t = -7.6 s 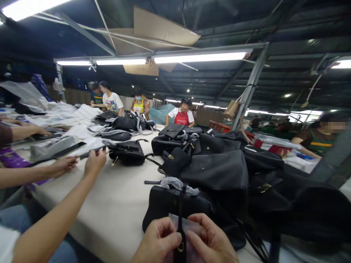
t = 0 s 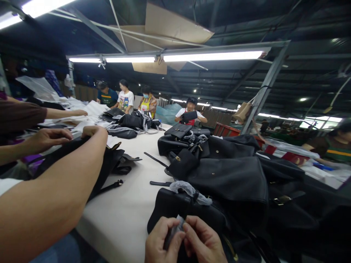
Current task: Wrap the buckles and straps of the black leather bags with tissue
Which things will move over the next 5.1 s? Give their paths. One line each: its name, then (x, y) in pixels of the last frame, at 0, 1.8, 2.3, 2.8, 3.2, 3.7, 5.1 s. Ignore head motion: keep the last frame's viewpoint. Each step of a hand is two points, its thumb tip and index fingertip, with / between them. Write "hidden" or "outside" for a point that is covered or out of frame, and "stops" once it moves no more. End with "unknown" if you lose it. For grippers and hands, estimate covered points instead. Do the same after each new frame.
black leather backpack with tissue-wrapped handle: (192, 221) hidden hidden (193, 233) stops
small white tissue sheet: (175, 232) hidden hidden (191, 254) (186, 253) (182, 254) outside
right hand: (182, 223)/(179, 229) outside outside (192, 250)/outside (187, 239)/(198, 261) (187, 244)/(191, 261) (187, 262)/(178, 237)

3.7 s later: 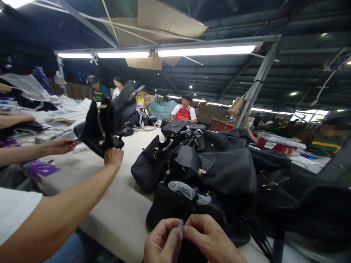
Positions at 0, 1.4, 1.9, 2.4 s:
black leather backpack with tissue-wrapped handle: (186, 216) (186, 216) (188, 210) (165, 186)
small white tissue sheet: (179, 235) (181, 243) (178, 224) hidden
right hand: (183, 227)/(187, 241) (183, 240)/(175, 222) (170, 187)/(163, 179) (196, 123)/(193, 117)

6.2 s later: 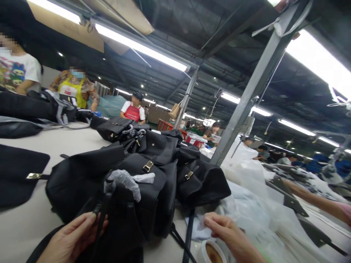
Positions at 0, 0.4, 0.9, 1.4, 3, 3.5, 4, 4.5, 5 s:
black leather backpack with tissue-wrapped handle: (112, 234) (113, 245) (107, 238) (110, 241) (120, 231) (116, 241) (117, 240) (116, 239) (114, 234)
small white tissue sheet: (201, 228) outside outside outside outside outside (79, 258) outside (71, 255)
left hand: (99, 219)/(97, 216) (97, 215)/(91, 224) outside/(79, 262) outside (82, 236)/(80, 242) (72, 253)/(75, 239) (77, 251)/(76, 256) (76, 246)/(73, 254) (75, 239)/(71, 246)
right hand: (203, 218)/(202, 231) (122, 260)/(116, 262) (84, 251)/(86, 251) (81, 257)/outside (91, 253)/outside (81, 244)/(75, 250) (79, 244)/(78, 246) (78, 251)/(77, 242) (70, 238)/(74, 244)

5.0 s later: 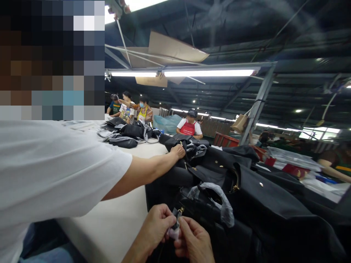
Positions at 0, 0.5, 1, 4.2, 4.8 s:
black leather backpack with tissue-wrapped handle: (200, 230) (197, 232) (193, 233) (192, 230) (193, 229)
small white tissue sheet: (175, 228) (174, 220) (176, 223) (177, 220) (179, 220)
left hand: (175, 219)/(173, 222) (178, 225)/(171, 227) (173, 222)/(176, 231) (182, 219)/(181, 228) (182, 219)/(182, 228)
right hand: (176, 215)/(173, 222) (173, 213)/(174, 228) (174, 215)/(177, 229) unknown

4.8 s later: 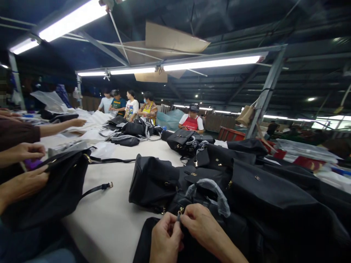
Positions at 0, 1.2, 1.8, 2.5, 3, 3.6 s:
black leather backpack with tissue-wrapped handle: (195, 230) (197, 232) (198, 235) (196, 241) (198, 239) (196, 233)
small white tissue sheet: (179, 221) (175, 228) (174, 226) (177, 236) (179, 238) (182, 226)
left hand: (182, 220)/(183, 228) (181, 219)/(179, 217) (179, 222)/(178, 217) (177, 219)/(175, 223) (176, 211)/(177, 226) (176, 232)/(184, 216)
right hand: (186, 218)/(190, 227) (183, 220)/(182, 234) (183, 223)/(181, 227) (180, 218)/(184, 229) (182, 220)/(185, 232) (182, 212)/(182, 234)

